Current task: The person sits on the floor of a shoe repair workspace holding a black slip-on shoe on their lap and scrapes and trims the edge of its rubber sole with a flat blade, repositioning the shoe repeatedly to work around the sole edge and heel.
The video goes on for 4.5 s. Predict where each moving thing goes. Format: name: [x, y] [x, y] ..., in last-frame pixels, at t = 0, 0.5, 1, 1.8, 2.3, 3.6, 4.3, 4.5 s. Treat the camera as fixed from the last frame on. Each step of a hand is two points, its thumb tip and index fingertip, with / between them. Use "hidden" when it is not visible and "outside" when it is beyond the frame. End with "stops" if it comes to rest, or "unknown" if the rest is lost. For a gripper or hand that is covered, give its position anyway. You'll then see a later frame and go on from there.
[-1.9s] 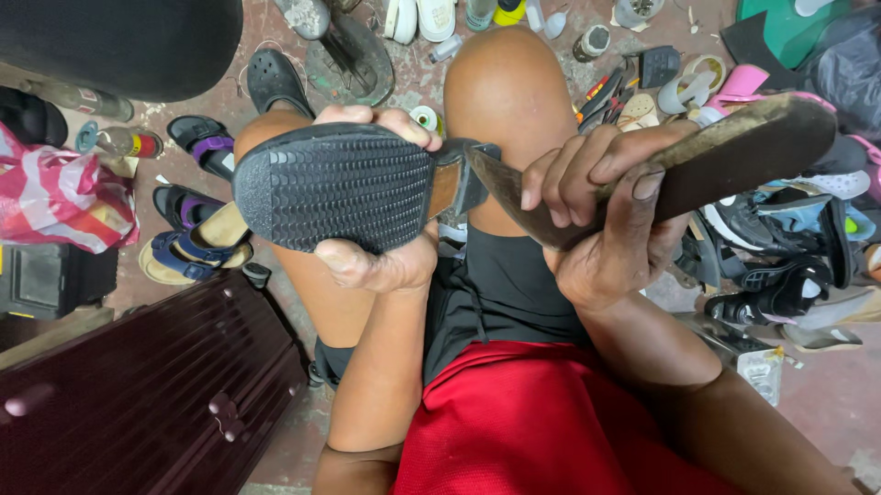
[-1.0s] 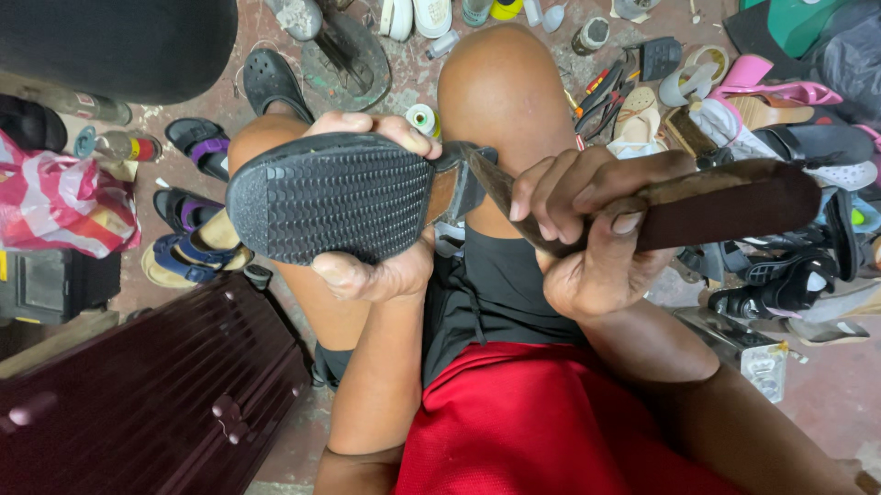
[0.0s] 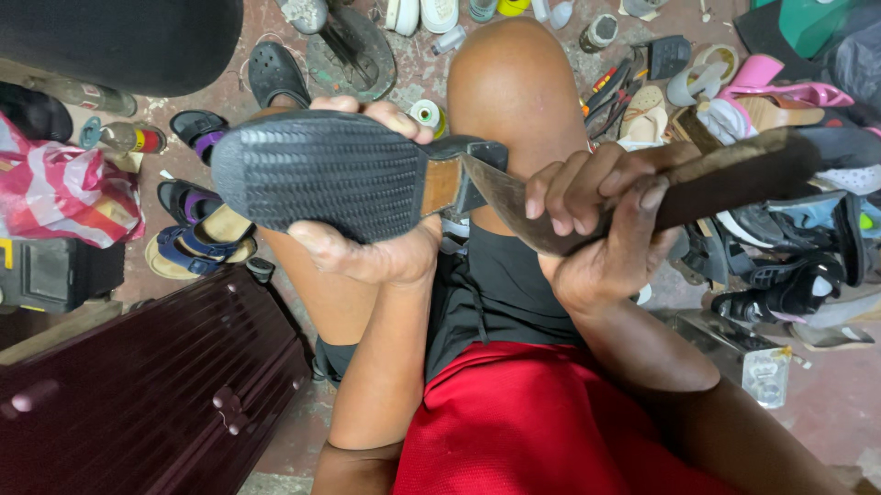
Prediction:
black loafer with gold buckle: [351, 176] [349, 176] [357, 175] [354, 172] [352, 162] [316, 149] [365, 30] outside
long flat steel blade: [647, 201] [636, 221] [649, 201] [641, 190] [674, 201] [537, 178] [637, 112] [651, 79]
left hand: [298, 240]/[303, 118] [298, 239]/[318, 118] [305, 234]/[341, 117] [308, 238]/[327, 116] [269, 204]/[342, 100] [360, 215]/[346, 134] [328, 63]/[388, 51] [418, 44]/[412, 23]
right hand: [652, 188]/[611, 197] [623, 210]/[597, 195] [657, 183]/[620, 189] [652, 176]/[616, 186] [734, 173]/[674, 182] [534, 175]/[501, 170] [694, 121]/[669, 101] [700, 130]/[679, 89]

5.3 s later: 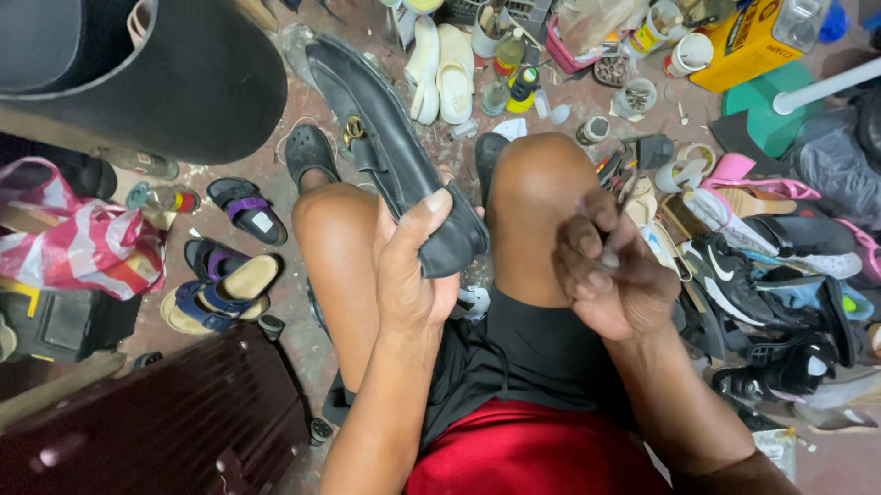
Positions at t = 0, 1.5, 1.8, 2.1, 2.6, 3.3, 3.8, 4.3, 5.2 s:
black loafer with gold buckle: [394, 154] [506, 123] [519, 129] [526, 131] [526, 133] [542, 132] [537, 115] [538, 111] [548, 118]
long flat steel blade: [617, 220] [693, 188] [711, 185] [704, 179] [614, 257] [605, 249] [596, 244] [600, 234] [606, 252]
left hand: [435, 199]/[422, 165] [563, 217]/[526, 138] [561, 217]/[544, 163] [561, 210]/[549, 167] [570, 200]/[546, 151] [597, 196]/[559, 148] [600, 194]/[554, 142] [603, 195]/[556, 144] [598, 206]/[560, 140]
right hand: [628, 255]/[607, 226] [591, 218]/[599, 207] [608, 219]/[618, 213] [622, 221]/[622, 211] [602, 232]/[616, 206] [587, 229]/[612, 194] [593, 215]/[606, 186] [591, 214]/[606, 186] [598, 234]/[613, 201]

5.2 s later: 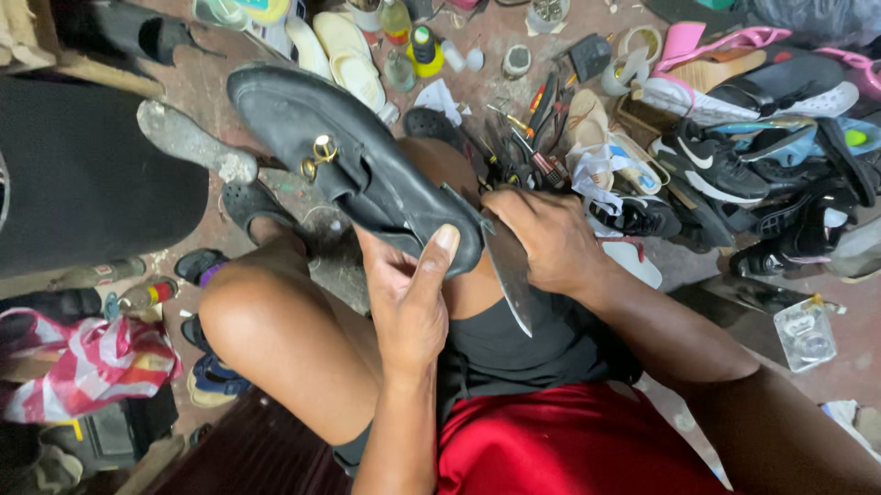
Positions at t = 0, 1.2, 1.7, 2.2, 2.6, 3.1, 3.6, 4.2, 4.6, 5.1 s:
black loafer with gold buckle: [358, 165] [372, 167] [363, 171] [368, 163] [373, 168] [375, 166] [376, 165] [380, 169] [377, 169] [386, 172]
long flat steel blade: [504, 256] [501, 256] [498, 250] [491, 261] [493, 271] [492, 260] [483, 237] [486, 263] [485, 258] [485, 244]
left hand: [449, 236]/[391, 174] [451, 251]/[399, 182] [448, 255]/[399, 185] [447, 245]/[418, 199] [436, 237]/[411, 187] [441, 240]/[407, 184] [442, 241]/[408, 186] [437, 239]/[414, 187] [434, 241]/[410, 187] [443, 246]/[415, 190]
right hand: [492, 236]/[489, 202] [486, 237]/[490, 205] [482, 230]/[483, 198] [478, 236]/[481, 209] [480, 246]/[480, 217] [476, 244]/[480, 210] [464, 235]/[475, 198] [467, 245]/[472, 211] [463, 253]/[466, 208] [470, 239]/[476, 204]

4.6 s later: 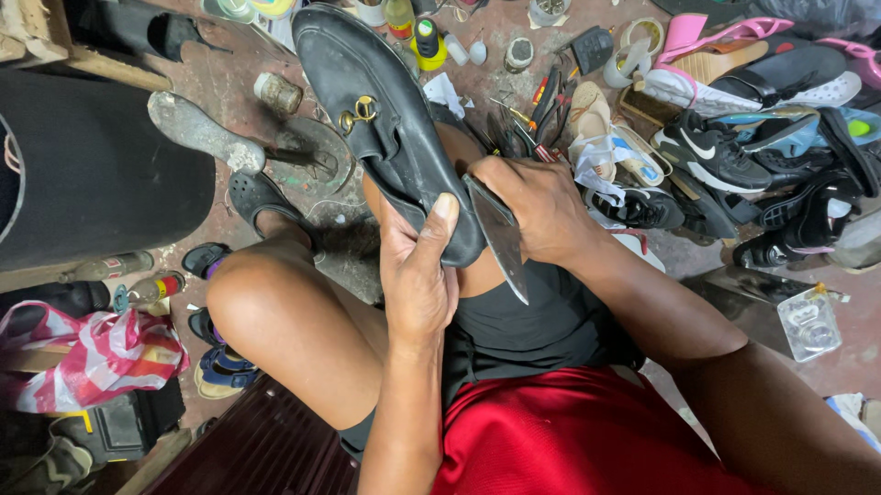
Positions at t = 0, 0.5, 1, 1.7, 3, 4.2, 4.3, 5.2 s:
black loafer with gold buckle: [390, 133] [398, 137] [402, 136] [395, 163] [491, 307] [410, 396] [422, 400] [448, 398]
long flat steel blade: [496, 226] [495, 213] [559, 185] [554, 132] [546, 169] [439, 223] [457, 251] [461, 275]
left hand: [446, 203]/[421, 154] [455, 209]/[426, 157] [454, 208]/[442, 172] [431, 237]/[445, 189] [513, 329]/[456, 254] [386, 353]/[353, 295] [397, 359]/[370, 299] [434, 366]/[394, 307]
right hand: [473, 222]/[476, 176] [480, 208]/[486, 172] [513, 201]/[487, 185] [505, 137]/[496, 147] [497, 263]/[508, 264] [422, 235]/[424, 207] [448, 220]/[421, 213] [409, 277]/[442, 272]

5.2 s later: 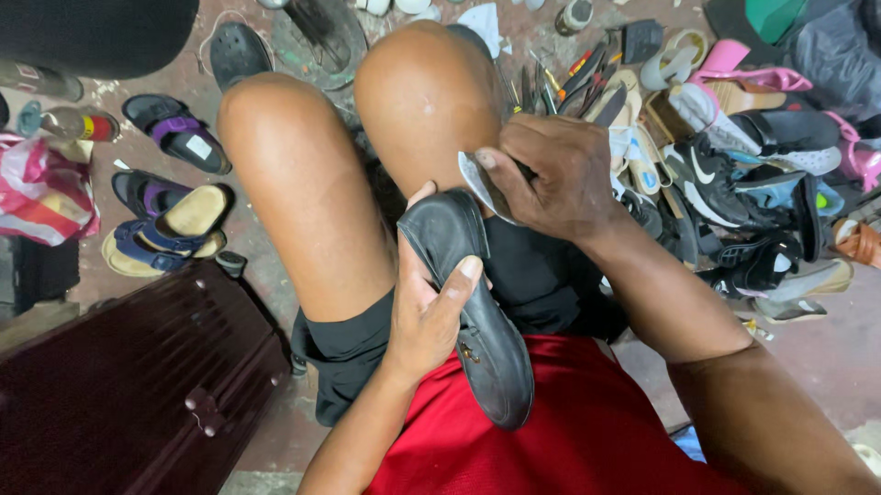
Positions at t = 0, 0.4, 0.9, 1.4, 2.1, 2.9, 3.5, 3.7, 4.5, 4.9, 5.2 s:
black loafer with gold buckle: [472, 305] [472, 286] [475, 276] [479, 280] stops
long flat steel blade: [540, 168] [529, 144] [540, 136] [541, 141] [549, 156] [551, 176] [541, 180] [542, 182] [557, 186] [553, 189] [548, 190]
left hand: [472, 265]/[433, 194] [477, 246]/[435, 179] [480, 238]/[441, 175] [479, 241]/[442, 177] [484, 242]/[449, 178] [484, 248]/[446, 182] stops
right hand: [478, 152]/[514, 161] [466, 136]/[505, 143] [472, 137]/[508, 135] [478, 155]/[502, 150] [489, 170]/[520, 168] [498, 194]/[531, 191] [503, 178]/[525, 183] [504, 184]/[528, 189] [519, 214]/[541, 204] [509, 203]/[531, 199] [502, 189]/[524, 194]

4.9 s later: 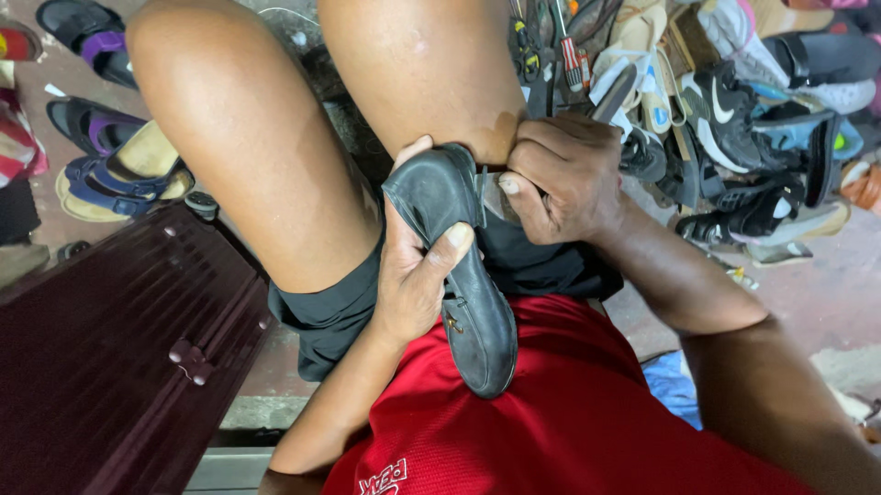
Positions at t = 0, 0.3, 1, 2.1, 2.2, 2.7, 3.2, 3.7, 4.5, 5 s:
long flat steel blade: [553, 159] [548, 162] [556, 169] [553, 181] [553, 180] [556, 178] [562, 180] [556, 189] [565, 186] [560, 199]
left hand: [467, 229]/[422, 146] [467, 230]/[422, 147] [467, 236]/[425, 154] [461, 236]/[419, 160] [463, 236]/[420, 160] [463, 237]/[421, 166] [458, 237]/[414, 165] [457, 241]/[416, 169] stops
right hand: [500, 176]/[526, 170] [493, 162]/[518, 165] [499, 189]/[528, 184] [494, 186]/[519, 188] [493, 189]/[523, 193] [500, 203]/[521, 197] [496, 200]/[517, 189] [494, 201]/[514, 196] [500, 211]/[524, 204] [497, 212]/[522, 211]

